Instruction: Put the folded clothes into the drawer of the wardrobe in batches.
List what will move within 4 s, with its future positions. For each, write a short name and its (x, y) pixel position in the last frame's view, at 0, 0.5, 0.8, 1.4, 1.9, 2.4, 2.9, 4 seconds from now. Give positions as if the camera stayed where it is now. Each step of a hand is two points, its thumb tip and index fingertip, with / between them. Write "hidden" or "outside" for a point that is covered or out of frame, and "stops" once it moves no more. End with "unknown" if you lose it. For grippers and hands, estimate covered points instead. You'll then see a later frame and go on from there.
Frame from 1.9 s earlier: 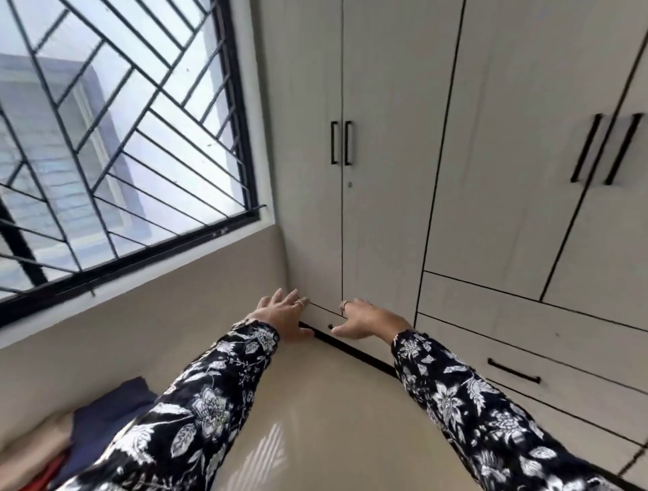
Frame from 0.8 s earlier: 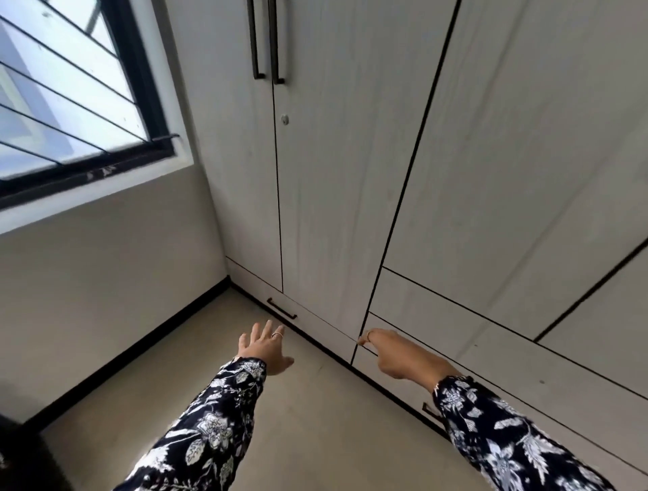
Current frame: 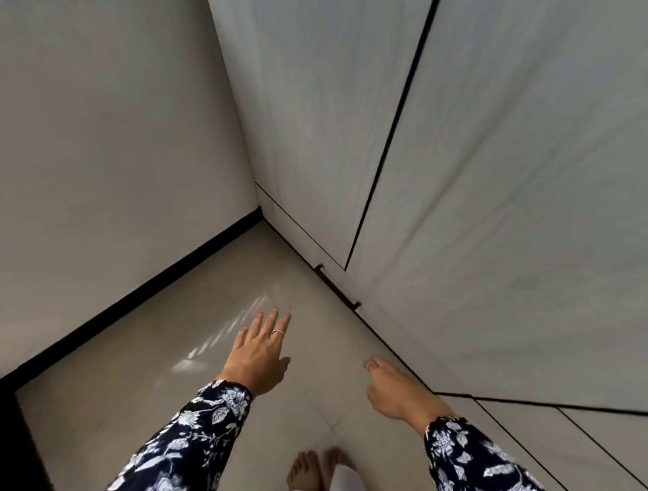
wide wardrobe drawer with black handle: (341, 283) (337, 280) (335, 284) (335, 289) (314, 305) (286, 331) (255, 367) outside
left hand: (290, 351)/(287, 303) (309, 312)/(310, 282) (307, 313)/(306, 286) (338, 319)/(342, 298) (315, 346)/(305, 334) (274, 385)/(267, 363) (224, 428)/(223, 395) outside
right hand: (375, 382)/(367, 364) (338, 309)/(347, 290) (339, 314)/(345, 305) (312, 324)/(318, 313) (323, 410)/(339, 365) (279, 467)/(297, 411) outside/(256, 448) outside

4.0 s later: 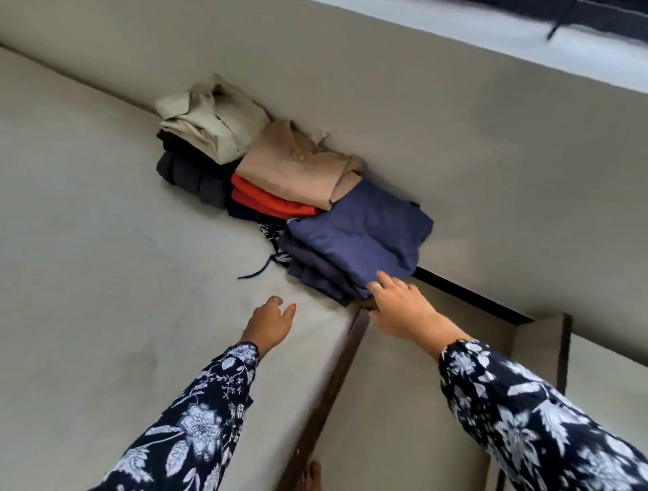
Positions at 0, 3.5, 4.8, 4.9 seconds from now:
stack of folded navy clothes: (354, 238) outside outside outside
left hand: (292, 305)/(280, 303) outside (589, 404)/(585, 392) (571, 391)/(568, 378)
right hand: (372, 308)/(370, 284) outside (614, 453)/(617, 428) (619, 453)/(623, 428)

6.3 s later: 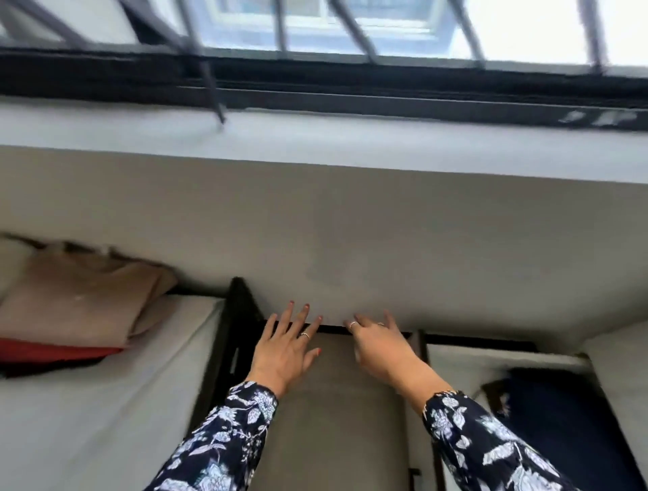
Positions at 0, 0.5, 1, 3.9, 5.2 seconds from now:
stack of folded tan and red shirts: (81, 304) (81, 304) (59, 311) outside (462, 399)
left hand: (318, 348)/(316, 327) (8, 363)/outside outside (546, 350)/(584, 402) (446, 380)/(438, 396)
right hand: (359, 341)/(345, 315) (104, 328)/(99, 304) outside/(28, 314) outside (478, 398)/(499, 384)

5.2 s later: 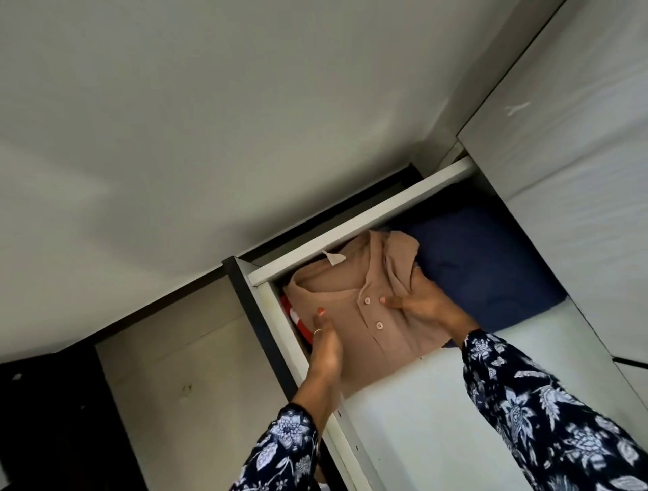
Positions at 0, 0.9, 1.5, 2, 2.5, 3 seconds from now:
left hand: (321, 307)/(330, 322) (123, 451)/(172, 417) outside unknown
right hand: (377, 299)/(404, 256) (277, 460)/(222, 397) outside unknown

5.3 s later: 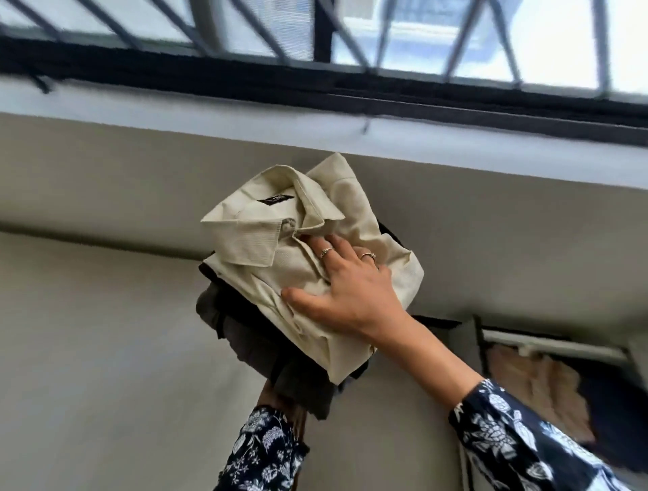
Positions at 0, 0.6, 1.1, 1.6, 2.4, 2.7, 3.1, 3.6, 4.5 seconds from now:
folded cream collared shirt: (309, 258) outside outside outside outside outside outside outside outside
stack of folded black and grey shirts: (278, 349) outside outside outside outside outside outside outside outside
right hand: (281, 287)/(301, 229) outside outside outside outside outside outside outside outside

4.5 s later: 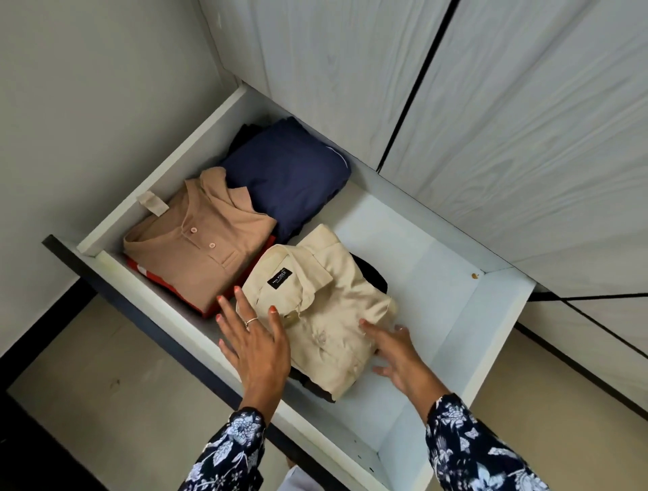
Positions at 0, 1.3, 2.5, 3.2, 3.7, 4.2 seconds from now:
wide wardrobe drawer with black handle: (304, 283) (304, 283) (319, 275) (316, 263) (343, 228) (369, 206)
folded cream collared shirt: (319, 309) (379, 232) (386, 247) (386, 247) hidden hidden
left hand: (270, 306)/(233, 287) (313, 195)/(340, 204) (204, 329)/(156, 321) (253, 274)/(211, 263) (298, 208)/(271, 197) (348, 136)/(355, 166)
right hand: (358, 323)/(385, 324) (405, 249)/(405, 242) (274, 481)/(259, 471) (325, 384)/(298, 359) (388, 320)/(358, 286) (422, 248)/(404, 211)

